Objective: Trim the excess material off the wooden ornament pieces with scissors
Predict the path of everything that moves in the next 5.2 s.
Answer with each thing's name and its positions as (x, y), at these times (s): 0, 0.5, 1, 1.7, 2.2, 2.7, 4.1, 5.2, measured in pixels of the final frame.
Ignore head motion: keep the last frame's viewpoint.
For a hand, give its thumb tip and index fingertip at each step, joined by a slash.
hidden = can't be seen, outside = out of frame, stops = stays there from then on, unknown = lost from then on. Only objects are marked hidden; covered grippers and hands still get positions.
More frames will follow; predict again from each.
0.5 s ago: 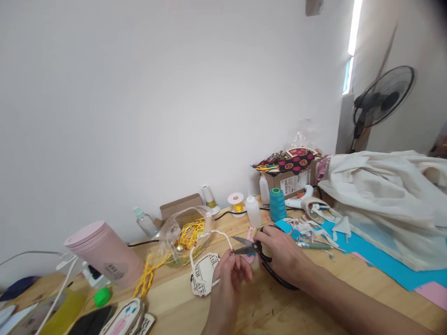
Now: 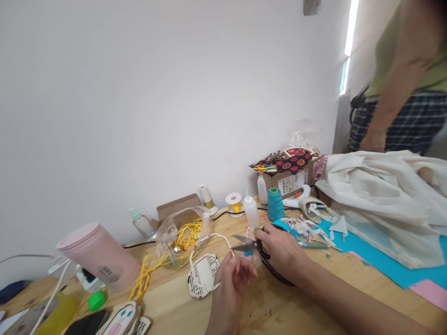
black-handled scissors: (262, 251) (262, 254) (270, 248) (258, 252) (330, 278) (281, 247) (276, 264) (264, 256)
thin cream scalloped ornament frame: (212, 260) (209, 260) (215, 260) (235, 269) (224, 259) (231, 264) (220, 264) (221, 264)
left hand: (236, 254)/(240, 272) (234, 254)/(240, 272) (238, 255)/(246, 275) (256, 264)/(263, 281) (244, 266)/(246, 288) (252, 277)/(259, 312) (242, 267)/(250, 303) (243, 265)/(249, 290)
right hand: (266, 248)/(255, 241) (265, 252)/(256, 246) (254, 249)/(245, 242) (261, 247)/(245, 232) (320, 271)/(296, 269) (261, 255)/(256, 240) (264, 257)/(255, 247) (246, 255)/(246, 239)

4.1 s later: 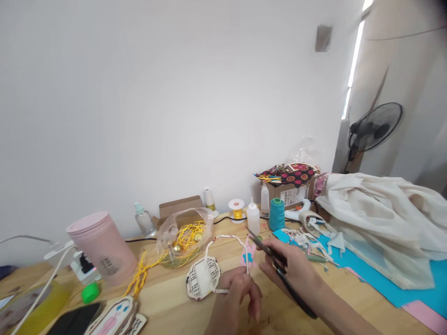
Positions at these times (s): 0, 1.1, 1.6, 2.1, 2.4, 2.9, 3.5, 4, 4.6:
black-handled scissors: (279, 269) (268, 260) (262, 260) (268, 261) (270, 265) (269, 262) (275, 251) (281, 251) (284, 247)
thin cream scalloped ornament frame: (226, 263) (226, 264) (215, 258) (218, 257) (223, 259) (223, 259) (229, 262) (242, 264) (244, 267)
left hand: (247, 269)/(254, 304) (248, 267)/(253, 291) (237, 255)/(243, 278) (243, 257)/(248, 282) (248, 259)/(254, 286) (247, 260)/(252, 295) (251, 264)/(254, 293) (258, 283)/(257, 306) (265, 272)/(266, 293)
right hand: (268, 262)/(259, 251) (251, 257)/(251, 242) (260, 263)/(254, 250) (267, 257)/(261, 249) (270, 260)/(260, 250) (272, 262)/(260, 252) (276, 251)/(267, 242) (262, 255)/(253, 238) (266, 248)/(260, 235)

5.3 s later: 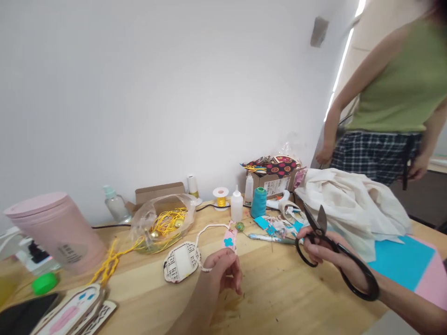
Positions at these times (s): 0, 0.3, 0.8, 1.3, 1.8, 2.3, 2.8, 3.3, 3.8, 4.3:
black-handled scissors: (330, 247) (263, 237) (245, 232) (245, 239) (241, 241) (238, 243) (241, 245) stops
thin cream scalloped ornament frame: (216, 248) (225, 255) (218, 244) (207, 244) (201, 246) (192, 242) (196, 243) stops
left hand: (237, 253)/(237, 271) (243, 271)/(243, 282) (235, 255)/(239, 266) (223, 249)/(226, 260) (219, 248)/(222, 262) (214, 241)/(216, 258) (217, 243)/(220, 262) (216, 244)/(219, 264) stops
right hand: (307, 244)/(297, 238) (245, 237)/(242, 230) (227, 233)/(228, 224) (231, 238)/(228, 225) (243, 241)/(232, 232) (240, 244)/(228, 230) (242, 241)/(233, 234) (243, 246)/(233, 241) stops

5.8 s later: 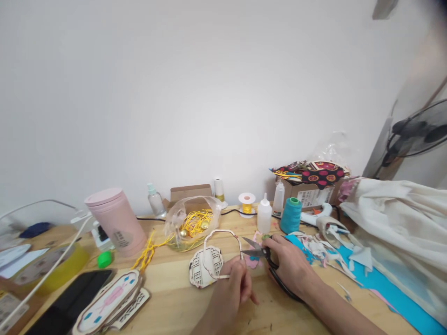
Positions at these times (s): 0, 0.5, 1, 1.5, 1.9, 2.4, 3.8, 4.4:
black-handled scissors: (269, 261) (270, 260) (277, 253) (285, 253) (287, 251) (284, 256) (295, 254) (282, 255)
thin cream scalloped ornament frame: (222, 254) (222, 254) (248, 275) (236, 261) (243, 253) (242, 256) (250, 236) (242, 262)
left hand: (242, 256)/(247, 284) (242, 257)/(247, 285) (261, 274)/(263, 300) (255, 276)/(253, 298) (261, 269)/(259, 292) (262, 279)/(259, 293) (261, 274)/(263, 304) (264, 274)/(269, 290)
right hand: (273, 262)/(262, 254) (270, 259)/(262, 251) (278, 253)/(268, 245) (267, 245)/(260, 233) (262, 250)/(260, 234) (260, 252)/(260, 238) (268, 244)/(267, 232) (258, 258)/(257, 246)

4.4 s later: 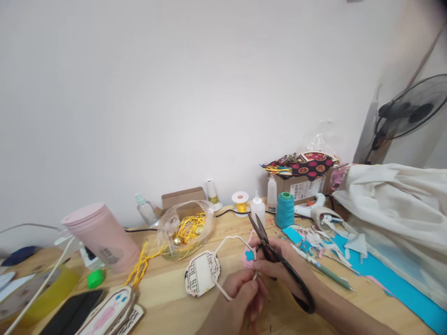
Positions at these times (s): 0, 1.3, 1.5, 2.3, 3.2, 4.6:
black-handled scissors: (274, 255) (265, 262) (264, 261) (264, 260) (267, 254) (265, 260)
thin cream scalloped ornament frame: (235, 267) (214, 261) (213, 260) (212, 260) (219, 261) (217, 262)
left hand: (258, 277)/(264, 292) (240, 258)/(250, 265) (241, 259)/(250, 265) (235, 257)/(243, 265) (247, 265)/(256, 273) (242, 262)/(252, 270)
right hand: (250, 262)/(250, 248) (265, 260)/(256, 248) (265, 260)/(256, 249) (268, 257)/(257, 247) (268, 252)/(260, 245) (266, 260)/(257, 252)

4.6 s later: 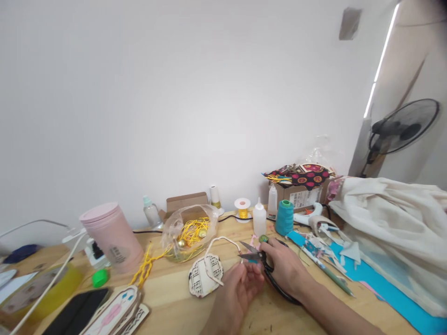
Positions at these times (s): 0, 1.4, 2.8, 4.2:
black-handled scissors: (267, 263) (281, 249) (265, 268) (265, 268)
thin cream scalloped ornament frame: (223, 262) (249, 252) (217, 257) (217, 258)
left hand: (247, 262)/(256, 270) (265, 283)/(264, 297) (241, 260)/(246, 275) (242, 259)/(245, 278)
right hand: (268, 263)/(259, 256) (260, 249)/(259, 237) (271, 267)/(257, 256) (271, 266)/(259, 260)

